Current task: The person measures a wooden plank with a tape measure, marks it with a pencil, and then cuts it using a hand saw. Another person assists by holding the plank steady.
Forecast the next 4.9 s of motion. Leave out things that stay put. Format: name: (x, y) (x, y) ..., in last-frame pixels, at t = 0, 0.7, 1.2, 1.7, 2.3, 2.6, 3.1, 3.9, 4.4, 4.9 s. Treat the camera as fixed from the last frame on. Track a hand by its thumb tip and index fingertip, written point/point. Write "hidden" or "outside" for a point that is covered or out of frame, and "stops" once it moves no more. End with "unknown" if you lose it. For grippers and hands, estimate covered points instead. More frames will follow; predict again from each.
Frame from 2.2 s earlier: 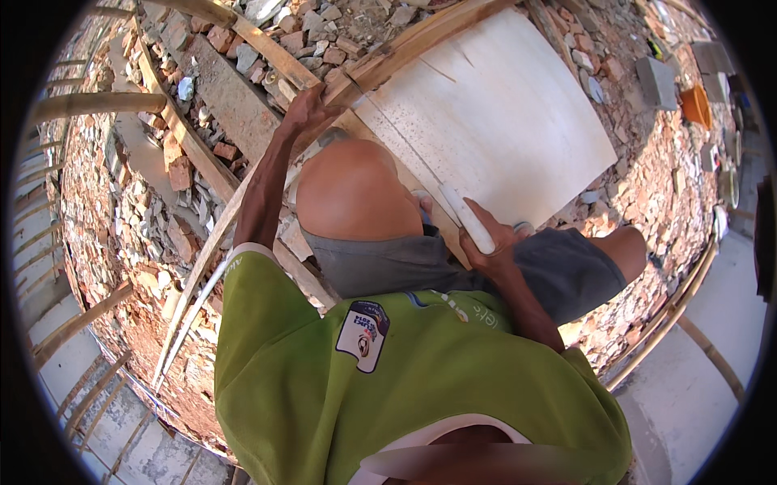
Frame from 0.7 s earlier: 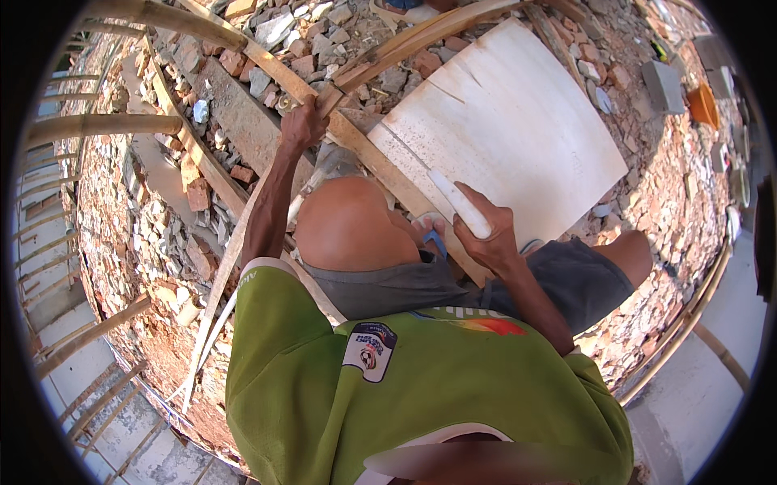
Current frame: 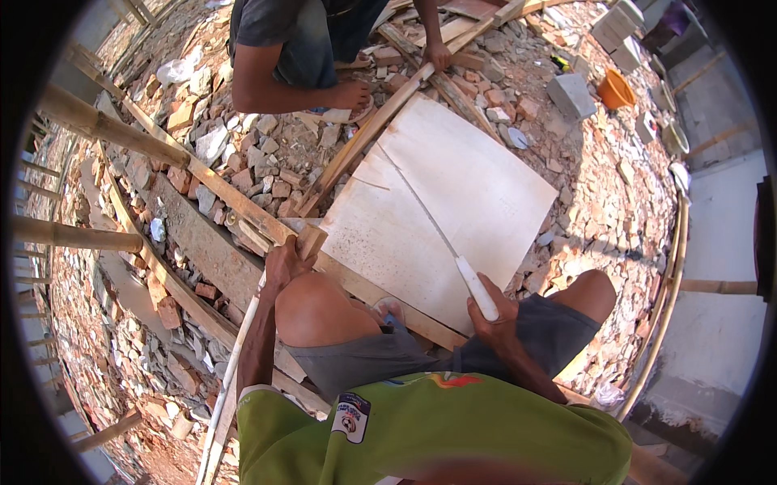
hand saw with blue blade: (439, 230) (459, 210) (454, 220) stops
long wooden plank: (233, 382) (369, 165) (304, 273) (279, 323) (332, 251) (351, 245) (344, 258) (331, 267) (329, 276) (334, 271)
shorter orange-brown wooden plank: (374, 127) (374, 127) (374, 127) (374, 127) (374, 127) (374, 127) (374, 127) (384, 172) (374, 183) (384, 177)
left hand: (312, 257)/(294, 243) (382, 162)/(372, 133) (284, 342)/(255, 324) (275, 352)/(264, 336) (339, 264)/(328, 253) (352, 268)/(339, 247) (321, 271)/(305, 249) (322, 296)/(301, 276) stops
right hand: (470, 299)/(478, 274) (413, 274)/(411, 251) (386, 252)/(390, 233) (394, 250)/(390, 238) (377, 243)/(372, 246) (349, 240)/(350, 245) (354, 238)/(360, 225) (345, 239)/(352, 229) (342, 238)/(349, 226) (348, 239)/(356, 227)

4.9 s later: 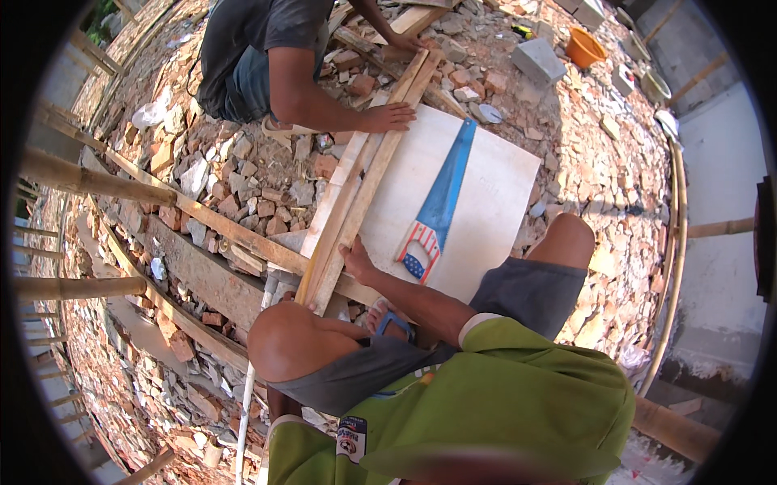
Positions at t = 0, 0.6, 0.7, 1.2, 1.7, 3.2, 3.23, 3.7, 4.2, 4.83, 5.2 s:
long wooden plank: (330, 276) (304, 336) (302, 341) (301, 336) (285, 344) (322, 220) stops
shorter orange-brown wooden plank: (356, 176) (353, 184) (352, 189) (349, 174) (337, 163) (345, 127) (346, 125) (354, 105) (352, 105) (347, 112) (342, 120)
left hand: (318, 303)/(299, 287) (319, 305)/(303, 291) (322, 303)/(305, 290) (327, 278)/(305, 265) (330, 225)/(306, 216) (316, 236)/(297, 218) (315, 236)/(297, 219) (304, 236)/(295, 227) stops
right hand: (338, 243)/(345, 230) (343, 237)/(339, 226) (343, 234)/(339, 224) (350, 196)/(344, 187) (349, 146)/(333, 148) (394, 258)/(390, 242) (396, 259)/(393, 242) (414, 278)/(408, 254) (417, 281)/(421, 261) (422, 273)/(423, 267) (422, 273)/(421, 263)

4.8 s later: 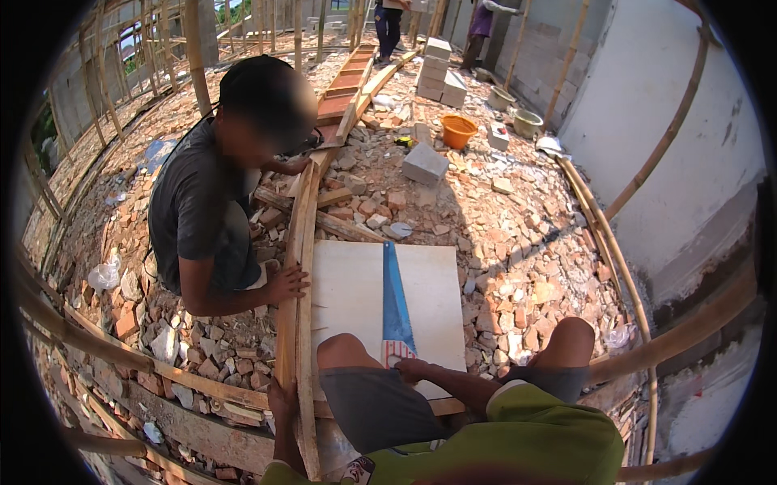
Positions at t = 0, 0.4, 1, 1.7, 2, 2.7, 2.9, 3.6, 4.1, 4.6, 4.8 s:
hand saw with blue blade: (397, 315) (396, 315) (393, 322) (397, 313) (396, 313) (405, 287) (431, 306) (419, 320) (410, 323) stops
shorter orange-brown wooden plank: (290, 267) (289, 275) (285, 306) (285, 320) (288, 322) (297, 354) (295, 355) (305, 327) (304, 289) stops
left hand: (295, 381)/(276, 378) (294, 380)/(281, 381) (290, 378)/(276, 375) (299, 380)/(277, 372) (302, 385)/(275, 377) (309, 381)/(286, 371) (298, 379)/(296, 376) (306, 372)/(305, 376) (297, 379)/(302, 379) (291, 381)/(298, 381) (290, 383)/(297, 384)
right hand: (401, 380)/(400, 374) (402, 379)/(397, 372) (396, 378)/(393, 362) (398, 380)/(397, 367) (394, 377)/(397, 368) (416, 350)/(417, 344) (444, 338)/(445, 337) (416, 365)/(419, 364) (408, 374)/(412, 369) (417, 387)/(417, 378) (405, 388)/(405, 378)

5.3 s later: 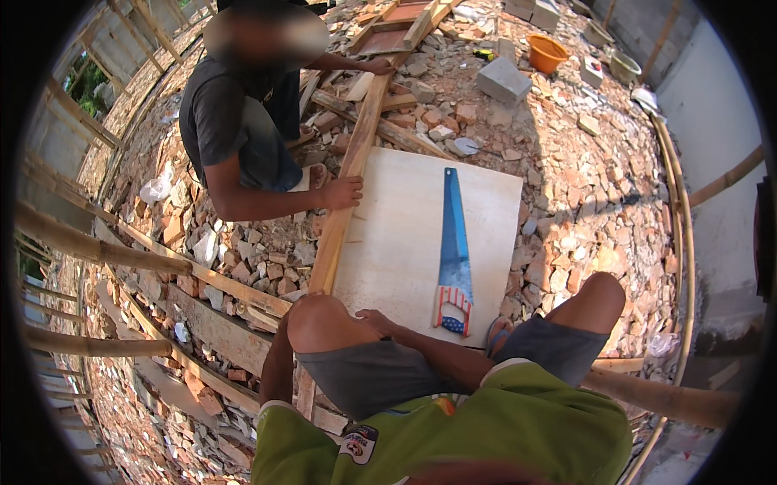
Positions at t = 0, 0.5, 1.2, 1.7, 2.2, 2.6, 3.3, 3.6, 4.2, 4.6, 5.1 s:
hand saw with blue blade: (454, 257) (454, 257) (454, 257) (454, 257) (454, 257) (454, 257) (459, 261) (480, 276) (443, 294) (361, 274) (411, 284)
long wooden plank: (307, 388) (324, 317) (326, 311) (315, 298) (309, 288) (313, 290) (310, 300) (312, 300) (312, 303) (314, 295) (315, 296)
shorter orange-brown wooden plank: (346, 194) (340, 191) (348, 181) (350, 164) (346, 130) (338, 168) (334, 187) stops
left hand: (316, 292)/(324, 296) (316, 297)/(324, 304) (320, 280)/(328, 289) (310, 257)/(323, 267) (325, 197)/(336, 207) (339, 199)/(349, 208) (341, 195)/(345, 192) (340, 196)/(340, 195) stops
right hand: (350, 325)/(353, 318) (317, 351)/(311, 334) (306, 320)/(313, 320) (297, 302)/(305, 306) (310, 235)/(320, 242) (328, 242)/(344, 247) (449, 329)/(451, 314) (537, 333)/(543, 321) (517, 319)/(498, 288) (404, 299)/(392, 276) (469, 305)/(454, 280)

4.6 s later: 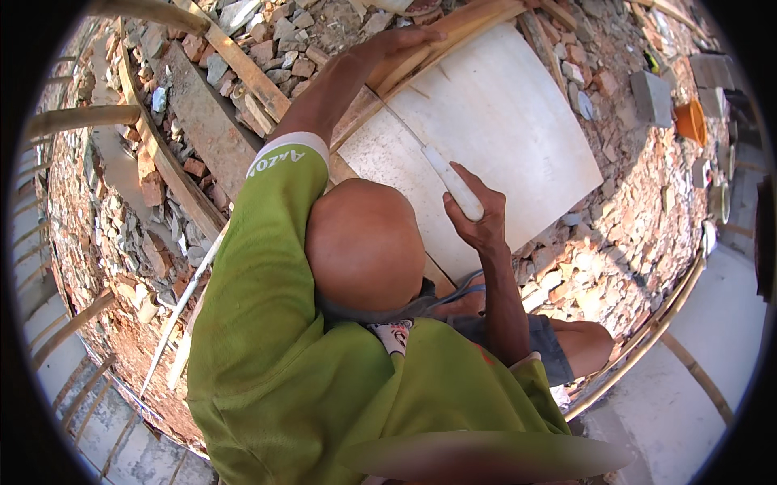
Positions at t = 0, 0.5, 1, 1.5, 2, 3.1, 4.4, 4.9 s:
hand saw with blue blade: (415, 137) (458, 188) (430, 155) (438, 176) (456, 189) (382, 98) (439, 206) (439, 205)
long wooden plank: (346, 125) (346, 128) (346, 131) (350, 134) (351, 130) (315, 157) (297, 173) (298, 171)
shorter orange-brown wooden plank: (461, 24) (456, 25) (458, 26) (463, 21) (467, 16) (504, 100) stops
left hand: (448, 39)/(436, 36) (446, 43)/(438, 39) (445, 39)/(433, 40) (450, 41)/(433, 36) (442, 42)/(428, 38) (365, 129)/(343, 113) (338, 149)/(319, 138) (338, 151)/(319, 141)
right hand: (448, 204)/(455, 171) (505, 268)/(514, 232) (472, 224)/(477, 193) (477, 244)/(478, 211) (493, 256)/(495, 224) (416, 144)/(414, 118) (473, 270)/(475, 236) (481, 282)/(482, 248)

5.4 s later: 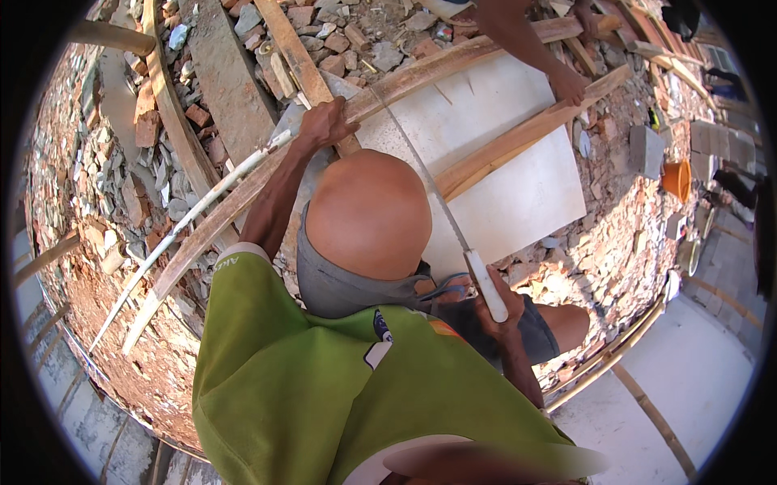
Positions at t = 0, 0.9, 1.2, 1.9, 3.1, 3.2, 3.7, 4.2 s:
hand saw with blue blade: (447, 212) (421, 162) (400, 110) (429, 189) (421, 152) (393, 103) (401, 117) (434, 190)
long wooden plank: (310, 136) (306, 134) (313, 128) (303, 131) (310, 134) (306, 131) (308, 122) (294, 129)
right hand: (475, 288)/(480, 256) (454, 230)/(461, 197) (417, 161)/(422, 125) (462, 255)/(465, 221) (446, 212)/(450, 173) (410, 153)/(413, 113) (417, 170)/(418, 127) (475, 279)/(480, 237)

